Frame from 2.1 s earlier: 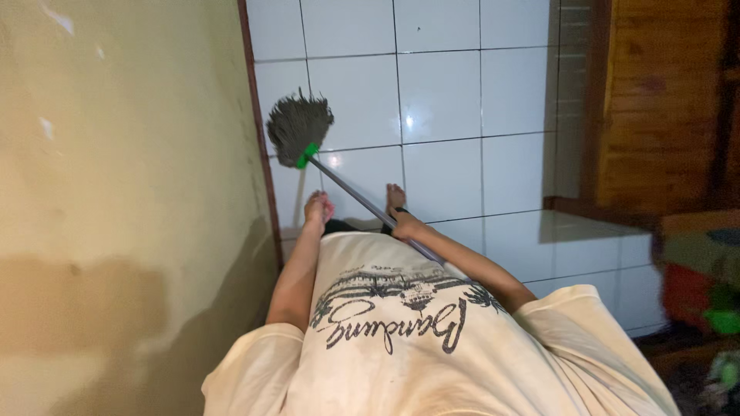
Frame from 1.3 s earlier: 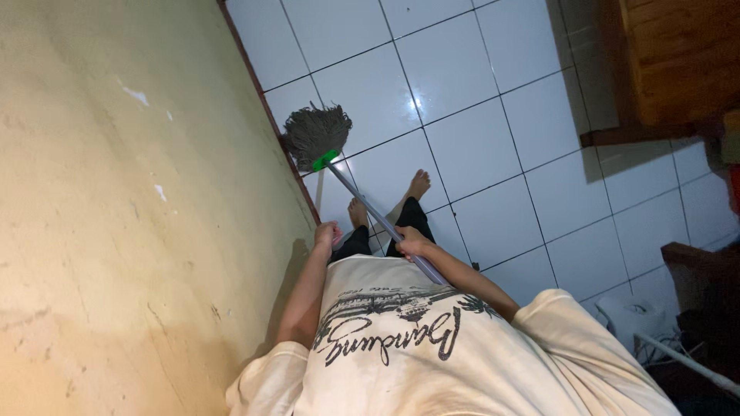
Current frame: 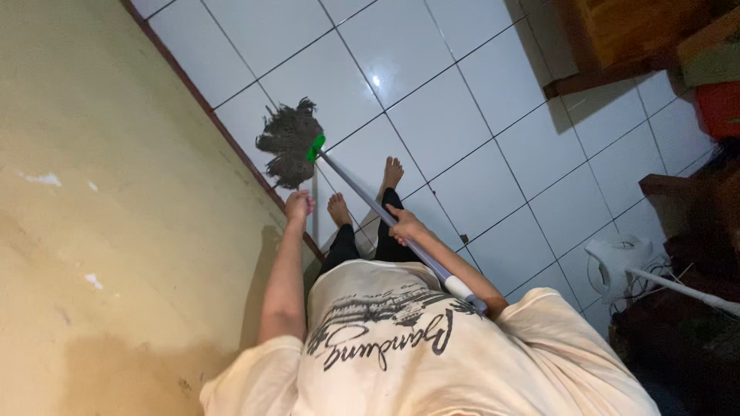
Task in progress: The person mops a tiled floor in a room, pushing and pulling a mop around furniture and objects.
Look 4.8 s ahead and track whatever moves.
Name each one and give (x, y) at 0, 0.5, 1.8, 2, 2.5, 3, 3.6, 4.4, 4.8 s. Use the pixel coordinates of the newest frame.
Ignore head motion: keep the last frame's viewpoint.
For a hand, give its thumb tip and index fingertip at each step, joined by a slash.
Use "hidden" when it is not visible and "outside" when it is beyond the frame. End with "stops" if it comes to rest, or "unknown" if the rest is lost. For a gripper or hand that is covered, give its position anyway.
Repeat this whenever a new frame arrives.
string mop with lavender handle: (358, 188) (332, 149) (375, 88) (418, 117) (469, 108) (451, 47) (516, 41) (629, 53) outside
left hand: (305, 190)/(312, 194) (319, 237)/(324, 237) (326, 230)/(331, 238) (358, 225)/(364, 230) (444, 123)/(447, 121) (387, 129)/(390, 140) (457, 73)/(456, 76) (560, 55)/(551, 69) (556, 37)/(550, 53)
right hand: (391, 234)/(387, 205) (361, 181)/(355, 152) (387, 124)/(388, 108) (442, 162)/(440, 152) (489, 160)/(483, 150) (463, 100)/(463, 109) (519, 78)/(510, 78) (644, 95)/(636, 96) outside

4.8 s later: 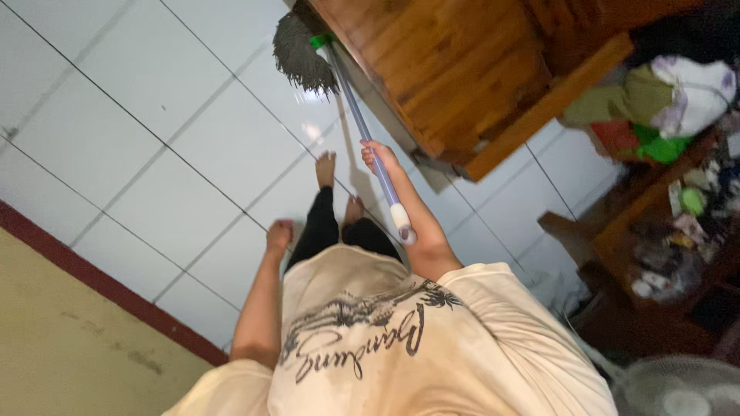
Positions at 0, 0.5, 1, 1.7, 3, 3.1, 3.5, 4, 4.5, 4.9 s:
string mop with lavender handle: (355, 111) (334, 113) (283, 168) (90, 375) (356, 209) (346, 214) (252, 292) (181, 409) (263, 327) (341, 234)
left hand: (292, 213)/(295, 224) (360, 179)/(364, 189) (303, 228)/(311, 236) (169, 375)/(183, 372) (364, 264)/(368, 273) (354, 270)/(359, 278) (285, 359)/(294, 366) (261, 411)/(273, 407) (348, 339)/(360, 343) (382, 290)/(389, 298)
right hand: (356, 134)/(358, 139) (346, 151)/(345, 161) (290, 218)/(295, 221) (146, 390)/(153, 387) (340, 251)/(348, 252) (332, 259)/(339, 259) (264, 348)/(265, 347) outside (308, 349)/(310, 342) (359, 276)/(360, 275)

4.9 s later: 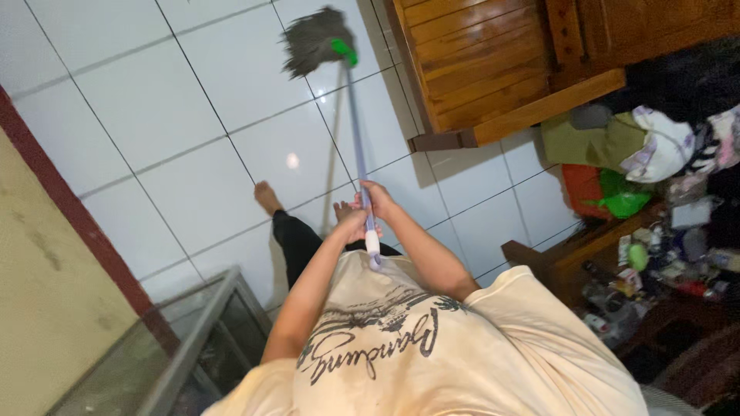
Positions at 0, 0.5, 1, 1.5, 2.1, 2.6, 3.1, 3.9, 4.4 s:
string mop with lavender handle: (355, 127) (359, 70) (352, 43) outside (345, 67) (344, 77) (364, 137) (350, 264) (298, 325)
left hand: (374, 201)/(378, 213) (277, 130)/(271, 131) (294, 87)/(301, 92) (295, 31)/(295, 47) (297, 132)/(290, 139) (237, 118)/(238, 130) (380, 177)/(380, 179) (368, 315)/(366, 307) (342, 358)/(343, 354)
right hand: (357, 177)/(356, 181) (319, 168)/(341, 145) (320, 119)/(338, 102) outside (290, 174)/(291, 175) (309, 159)/(300, 171) (355, 202)/(354, 205) (358, 342)/(364, 319) (353, 386)/(344, 353)

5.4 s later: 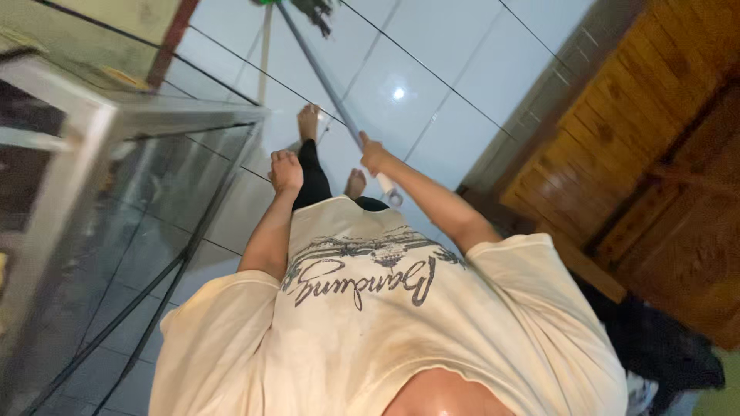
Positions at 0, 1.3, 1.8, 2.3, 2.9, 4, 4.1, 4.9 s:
string mop with lavender handle: (321, 79) (295, 75) (403, 130) (376, 66) (405, 194) (449, 276) (465, 260) (487, 240)
left hand: (290, 156)/(287, 157) (317, 138)/(313, 121) (364, 144)/(363, 136) (331, 174)/(329, 169) (353, 163)/(353, 161) (407, 259)/(408, 258) (416, 260)/(417, 259) (466, 233)/(457, 227)
right hand: (365, 163)/(360, 135) (342, 130)/(338, 115) (447, 212)/(448, 193) (393, 115)/(390, 99) (395, 284)/(400, 268) (426, 333)/(427, 320) (442, 307)/(443, 297) (453, 289)/(446, 286)

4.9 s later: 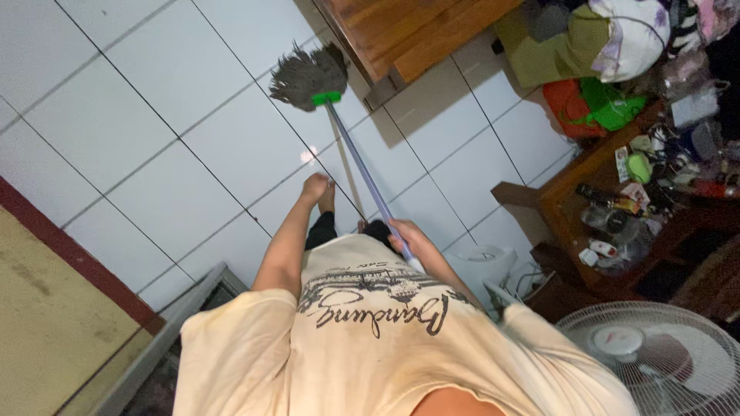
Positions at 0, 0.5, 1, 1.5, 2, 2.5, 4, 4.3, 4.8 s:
string mop with lavender handle: (355, 155) (347, 166) (267, 221) (151, 330) (294, 269) (369, 265) (362, 369) (333, 338) (379, 363)
left hand: (336, 176)/(331, 179) (377, 207)/(376, 209) (302, 254)/(303, 256) (209, 322)/(217, 324) (363, 295)/(344, 291) (381, 296)/(372, 288) (342, 378)/(339, 380) (352, 397)/(351, 393) (339, 412)/(338, 415)
right hand: (389, 217)/(384, 221) (372, 255)/(375, 250) (308, 314)/(308, 313) (239, 362)/(241, 365) (382, 349)/(386, 348) (374, 344)/(379, 347) outside/(403, 410) (371, 380)/(363, 355) outside/(418, 398)

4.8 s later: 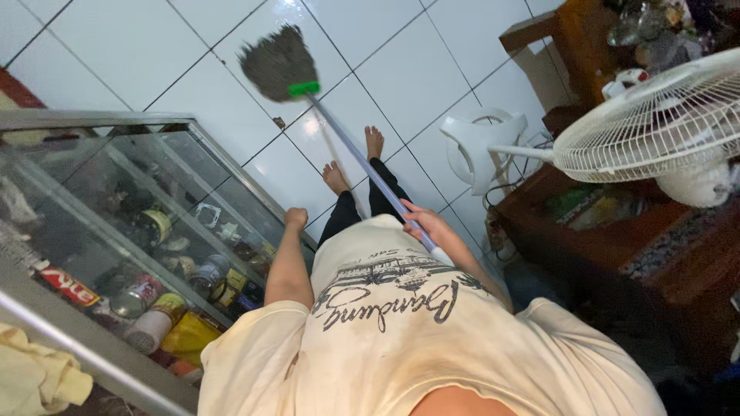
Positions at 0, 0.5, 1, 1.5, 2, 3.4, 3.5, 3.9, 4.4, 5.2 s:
string mop with lavender handle: (353, 149) (373, 44) (458, 83) outside outside outside outside outside outside outside
left hand: (307, 207)/(307, 214) (322, 168)/(327, 173) (359, 129)/(354, 138) (393, 90)/(388, 101) outside outside outside outside outside outside
right hand: (405, 211)/(402, 196) (388, 77)/(387, 67) (482, 149)/(478, 143) outside (495, 53)/(489, 49) outside outside (575, 2)/(570, 4) outside outside

